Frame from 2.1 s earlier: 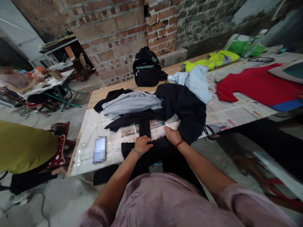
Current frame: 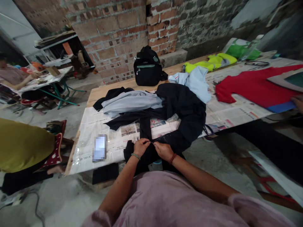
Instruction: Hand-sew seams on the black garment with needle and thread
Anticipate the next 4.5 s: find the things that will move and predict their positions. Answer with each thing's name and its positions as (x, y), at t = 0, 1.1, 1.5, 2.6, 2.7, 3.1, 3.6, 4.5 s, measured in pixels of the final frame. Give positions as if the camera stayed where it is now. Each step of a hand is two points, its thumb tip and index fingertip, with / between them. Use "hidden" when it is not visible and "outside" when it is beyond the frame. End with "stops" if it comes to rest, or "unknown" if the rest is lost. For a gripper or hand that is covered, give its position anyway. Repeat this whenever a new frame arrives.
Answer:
black garment: (152, 152) (150, 156) (151, 161) (156, 155) (154, 154) (154, 152) stops
right hand: (155, 146)/(154, 146) (153, 146)/(152, 148) (150, 148)/(150, 149) (151, 145)/(151, 145) (151, 144)/(151, 145) (151, 139)/(151, 139) (154, 128)/(156, 129) (150, 137)/(147, 139)

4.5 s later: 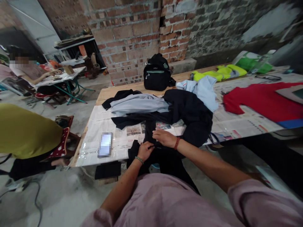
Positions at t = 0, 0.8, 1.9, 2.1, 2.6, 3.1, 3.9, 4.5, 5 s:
black garment: (160, 152) (160, 151) (161, 149) (158, 148) (156, 147) (158, 149) (159, 148) (163, 147) (164, 148)
left hand: (153, 147)/(155, 146) (153, 151)/(155, 146) (155, 153)/(155, 145) (148, 159)/(146, 157) (137, 146)/(133, 146) (138, 144)/(134, 147) (149, 139)/(153, 134) (157, 145)/(154, 146) (156, 151)/(158, 147)
right hand: (156, 138)/(152, 140) (163, 140)/(160, 137) (166, 137)/(163, 134) (165, 136)/(163, 133) (166, 137)/(163, 134) (166, 136)/(163, 133) (167, 136)/(164, 133) (169, 135)/(167, 132) (170, 136)/(168, 134)

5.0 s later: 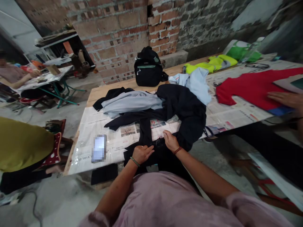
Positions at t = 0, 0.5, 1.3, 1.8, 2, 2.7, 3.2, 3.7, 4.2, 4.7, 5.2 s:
black garment: (160, 147) (157, 150) (157, 150) (158, 150) (158, 150) (158, 149) (158, 148) (159, 149) (160, 148) (158, 153) (158, 155)
right hand: (164, 134)/(162, 132) (160, 137)/(156, 135) (162, 138)/(159, 136) (162, 139)/(158, 137) (162, 138)/(159, 137) (165, 137)/(162, 135) (165, 137)/(163, 135) (166, 138)/(164, 135) (166, 137)/(164, 135) (155, 142)/(153, 143) (158, 146)/(155, 148)

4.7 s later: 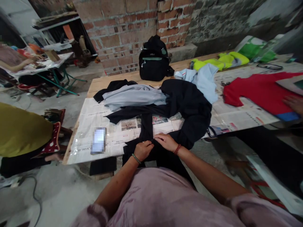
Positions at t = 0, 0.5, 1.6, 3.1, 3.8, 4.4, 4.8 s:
left hand: (151, 147)/(154, 146) (152, 146)/(154, 145) (152, 146)/(154, 144) (156, 141)/(156, 141) (154, 142)/(154, 142) (156, 144)/(156, 143) (153, 141)/(153, 141)
right hand: (157, 138)/(154, 139) (159, 142)/(156, 144) (158, 143)/(157, 146) (161, 141)/(158, 143) (159, 141)/(156, 143) (157, 142)/(154, 138) (161, 138)/(156, 132)

